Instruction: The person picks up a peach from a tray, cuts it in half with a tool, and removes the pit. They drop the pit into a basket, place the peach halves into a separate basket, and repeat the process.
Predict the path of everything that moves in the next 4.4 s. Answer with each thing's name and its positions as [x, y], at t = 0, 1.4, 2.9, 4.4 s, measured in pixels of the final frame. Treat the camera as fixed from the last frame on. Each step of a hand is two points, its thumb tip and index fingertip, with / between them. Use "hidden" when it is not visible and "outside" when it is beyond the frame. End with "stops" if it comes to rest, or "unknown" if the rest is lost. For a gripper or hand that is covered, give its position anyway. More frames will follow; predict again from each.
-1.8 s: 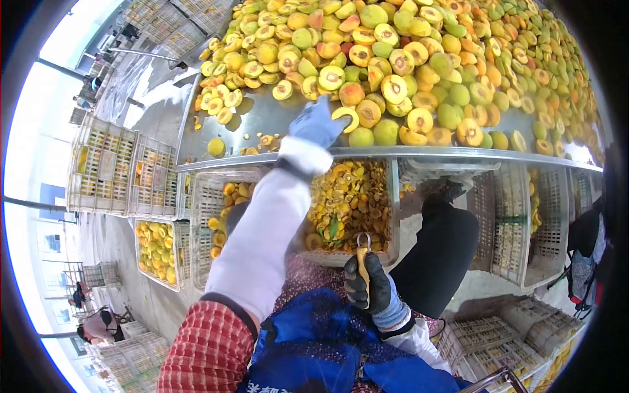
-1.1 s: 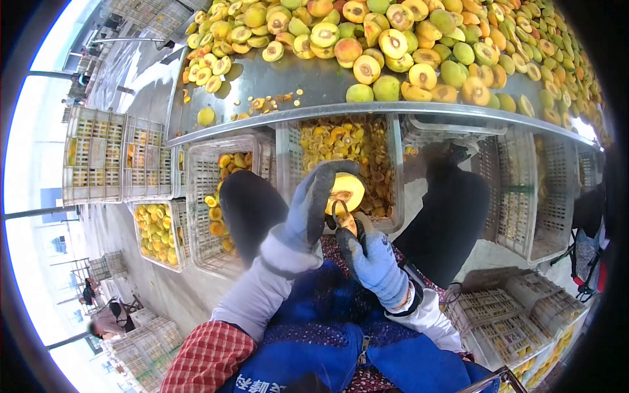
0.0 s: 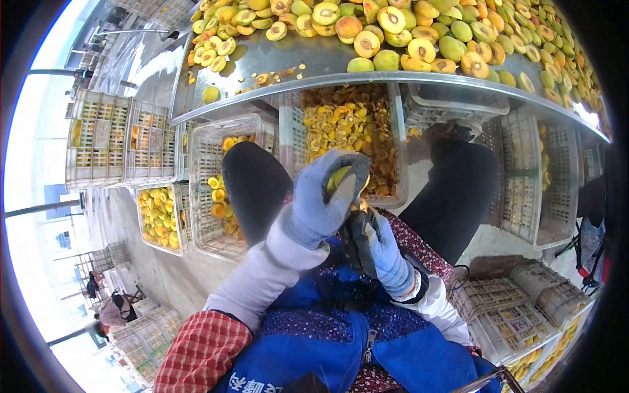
wooden-handled pitting tool: [361, 206] [362, 204] [394, 173] [342, 212]
yellow-green peach half: [346, 181] [315, 169] hidden hidden
yellow peach half: hidden hidden [350, 47] [317, 187]
left hand: [349, 174]/[360, 160] [300, 161]/[311, 147] [356, 58]/[365, 34] [309, 190]/[317, 171]
right hand: [360, 221]/[349, 224] [372, 195]/[350, 216] [403, 165]/[386, 178] [335, 234]/[339, 209]

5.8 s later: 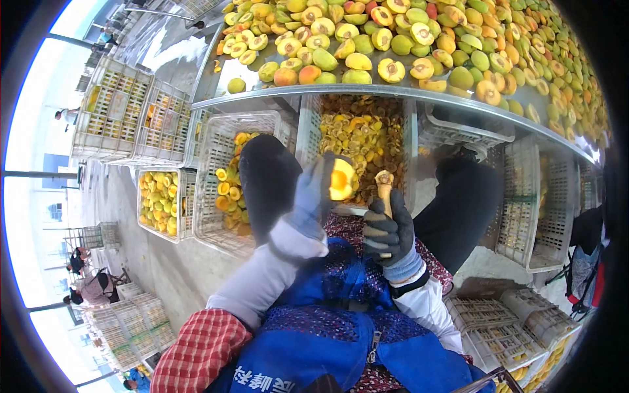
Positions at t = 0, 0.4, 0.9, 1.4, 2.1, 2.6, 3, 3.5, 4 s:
wooden-handled pitting tool: [385, 197] [380, 198] [396, 178] [403, 165] [374, 201] [382, 208] [370, 213] [371, 216] [370, 229]
yellow-orange peach half: [391, 70] [391, 70] [396, 86] [366, 179] [357, 195] [353, 200] [354, 201] [358, 200] [362, 199]
left hand: [328, 162]/[337, 161] [231, 152]/[223, 147] [405, 79]/[400, 59] [378, 150]/[384, 142] [363, 183]/[371, 171] [348, 175]/[361, 174] [356, 185]/[365, 182] [367, 188]/[371, 181] [378, 198]/[385, 184]
right hand: [395, 195]/[380, 211] [390, 192]/[374, 209] [404, 172]/[387, 187] [393, 176]/[389, 176] [367, 210]/[381, 191] [371, 226]/[384, 203] [367, 229]/[376, 209] [366, 232]/[365, 217] [381, 215]/[365, 240]

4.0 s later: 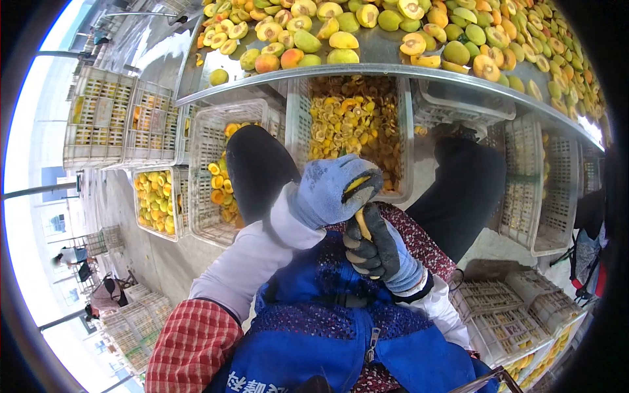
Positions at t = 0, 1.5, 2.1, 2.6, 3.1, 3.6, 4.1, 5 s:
wooden-handled pitting tool: [362, 221] [370, 223] [353, 196] [330, 216] [352, 183] [365, 172] [360, 154] [350, 173]
yellow-orange peach half: [357, 185] [373, 194] [307, 180] [328, 192] [278, 166] hidden hidden hidden
red-blushed peach half: [292, 59] [292, 59] [292, 59] [292, 59] [292, 59] [292, 59] [294, 65] [334, 156]
left hand: [368, 188]/[376, 171] [373, 180]/[377, 172] [285, 156]/[311, 156] [311, 172]/[330, 165] [276, 156]/[272, 138] [202, 139]/[196, 135] [308, 57]/[292, 52] [321, 132]/[339, 129]
right hand: [373, 206]/[357, 233] [384, 210]/[364, 237] [354, 210]/[340, 198] [334, 221]/[326, 234] [344, 193]/[343, 182] [357, 186]/[364, 170] [359, 164]/[360, 159] [347, 194]/[356, 168]

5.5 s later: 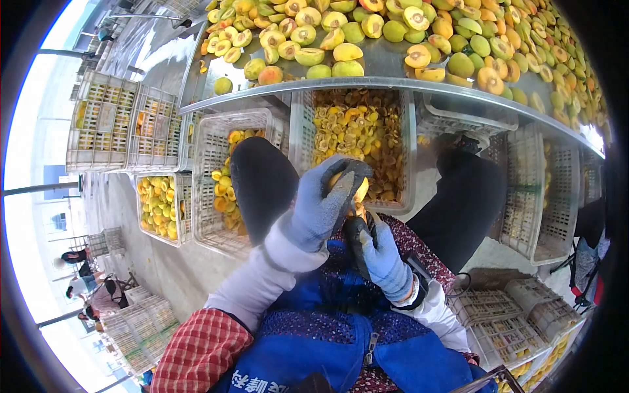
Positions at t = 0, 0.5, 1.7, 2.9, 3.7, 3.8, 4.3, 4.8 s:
wooden-handled pitting tool: [359, 210] [369, 216] [374, 215] [393, 161] [362, 207] [365, 208] [370, 211] [371, 210]
red-blushed peach half: [351, 186] [371, 189] [244, 165] hidden hidden hidden hidden hidden
large yellow-green peach half: [310, 56] [310, 56] [310, 56] [360, 167] [355, 192] [358, 192] [359, 194] [355, 188]
left hand: [356, 176]/[364, 170] [370, 167]/[380, 170] [241, 160]/[235, 147] [350, 176]/[348, 134] [335, 176]/[347, 164] [337, 178]/[349, 166] [345, 181]/[352, 171] [353, 183]/[350, 165]
right hand: [351, 236]/[358, 208] [381, 209]/[366, 232] [386, 206]/[367, 227] [373, 176]/[373, 162] [358, 229]/[367, 205] [359, 230]/[369, 207] [367, 232]/[378, 202] [363, 235]/[370, 205]

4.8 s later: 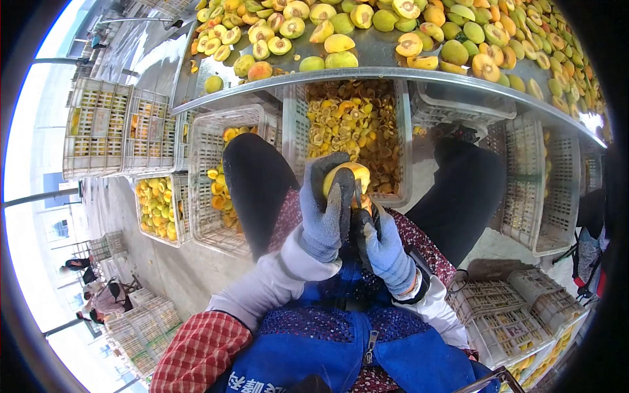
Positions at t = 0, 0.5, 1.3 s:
left hand: [341, 176]/[339, 158] [348, 183]/[330, 160] [372, 177]/[373, 161]
right hand: [357, 230]/[363, 199] [354, 228]/[366, 193] [367, 212]/[352, 213]

